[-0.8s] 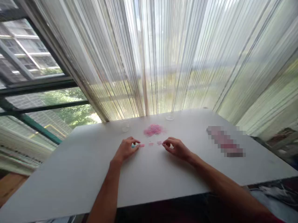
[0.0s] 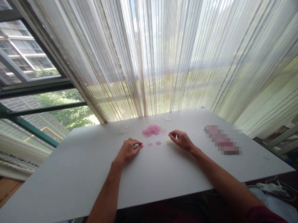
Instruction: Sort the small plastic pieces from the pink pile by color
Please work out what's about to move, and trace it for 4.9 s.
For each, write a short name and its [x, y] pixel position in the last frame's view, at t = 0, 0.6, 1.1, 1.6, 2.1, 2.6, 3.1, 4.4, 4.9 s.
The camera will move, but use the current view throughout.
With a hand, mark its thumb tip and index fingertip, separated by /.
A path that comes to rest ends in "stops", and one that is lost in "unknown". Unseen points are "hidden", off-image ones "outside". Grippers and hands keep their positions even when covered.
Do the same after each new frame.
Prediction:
tiny pale yellow plastic piece: hidden hidden hidden hidden hidden [164, 130] [160, 138] [160, 146] [160, 147]
left hand: [141, 147]/[143, 146] [148, 138]/[151, 136] [165, 133]/[165, 133] [164, 131]/[164, 132] [168, 131]/[168, 132] [163, 131]/[164, 132] [160, 138]/[161, 134] [159, 148]/[160, 148] [158, 148]/[160, 147]
right hand: [170, 135]/[169, 137] [171, 133]/[170, 135] [172, 131]/[171, 133] [172, 132]/[170, 133] [170, 132]/[170, 133] [171, 132]/[170, 133] [168, 137]/[167, 138] [163, 147]/[162, 149] [163, 147]/[163, 149]

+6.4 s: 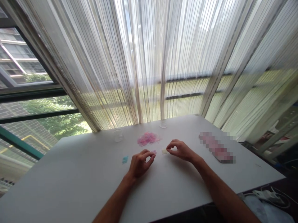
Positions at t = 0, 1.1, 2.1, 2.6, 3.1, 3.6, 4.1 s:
tiny pale yellow plastic piece: hidden hidden hidden [141, 133] [141, 135] [150, 155] [154, 158]
left hand: [154, 156]/[155, 156] [154, 156]/[155, 157] [139, 134]/[141, 134] [140, 135]/[141, 136] [139, 134]/[140, 134] [149, 157]/[151, 157] [150, 161]/[152, 160]
right hand: [168, 150]/[167, 151] [164, 154]/[161, 150] [166, 143]/[163, 143] [166, 143]/[163, 144] [166, 143]/[163, 144] [156, 158]/[153, 153] [157, 159]/[156, 160]

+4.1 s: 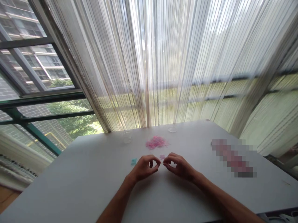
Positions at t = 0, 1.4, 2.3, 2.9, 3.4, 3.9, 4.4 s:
tiny pale yellow plastic piece: [162, 163] [175, 157] [172, 155] [172, 156] hidden hidden hidden
left hand: [158, 166]/[160, 165] [158, 167]/[160, 168] [158, 167]/[160, 168] [158, 167]/[160, 168] [156, 162]/[158, 161] [149, 143]/[152, 139] [148, 143]/[149, 143]
right hand: [165, 164]/[164, 165] [177, 161]/[176, 161] [174, 157]/[173, 156] [174, 157]/[172, 157] [175, 153]/[173, 154] [177, 148]/[175, 148] [177, 148]/[175, 148]

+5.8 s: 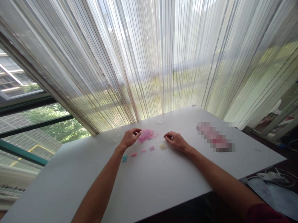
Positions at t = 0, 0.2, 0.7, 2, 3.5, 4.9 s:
tiny translucent plastic piece: [141, 131] [141, 132] [140, 132] [150, 157] [151, 158] [160, 141]
left hand: [141, 133]/[142, 131] [141, 134]/[141, 133] [140, 134]/[140, 134] [150, 160]/[151, 157] [148, 159]/[149, 159] [141, 154]/[143, 153]
right hand: [165, 138]/[164, 139] [165, 138]/[164, 139] [165, 138]/[164, 139] [154, 157]/[153, 158] [154, 158]/[153, 159] [162, 141]/[161, 143]

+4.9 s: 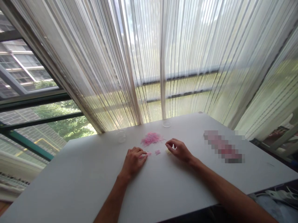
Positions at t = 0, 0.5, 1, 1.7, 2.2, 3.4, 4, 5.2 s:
left hand: [146, 156]/[147, 155] [147, 156]/[149, 154] [148, 155]/[149, 154] [147, 157]/[150, 155] [147, 157]/[149, 153] [144, 139]/[146, 135] [146, 136]/[148, 135] [158, 140]/[159, 140]

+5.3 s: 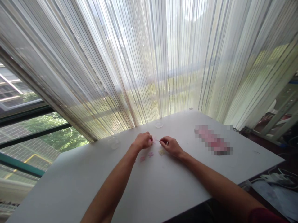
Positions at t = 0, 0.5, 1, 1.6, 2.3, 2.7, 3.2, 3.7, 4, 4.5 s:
tiny pink plastic piece: hidden [154, 139] [153, 138] [146, 148] [150, 165] [150, 165] [150, 165] [150, 163] [151, 166] [152, 166]
left hand: [153, 142]/[152, 142] [153, 139]/[153, 141] [152, 137]/[152, 136] [146, 149]/[147, 149] [149, 167]/[150, 167] [149, 167]/[150, 168] [148, 168]/[149, 166] [149, 167]/[150, 167] stops
right hand: [161, 142]/[160, 143] [161, 142]/[160, 143] [161, 142]/[160, 143] [160, 143]/[158, 144] [152, 166]/[153, 168] [152, 166]/[152, 166] [154, 163]/[153, 166] [153, 164]/[152, 165] [153, 167]/[152, 165] [156, 165]/[155, 167]

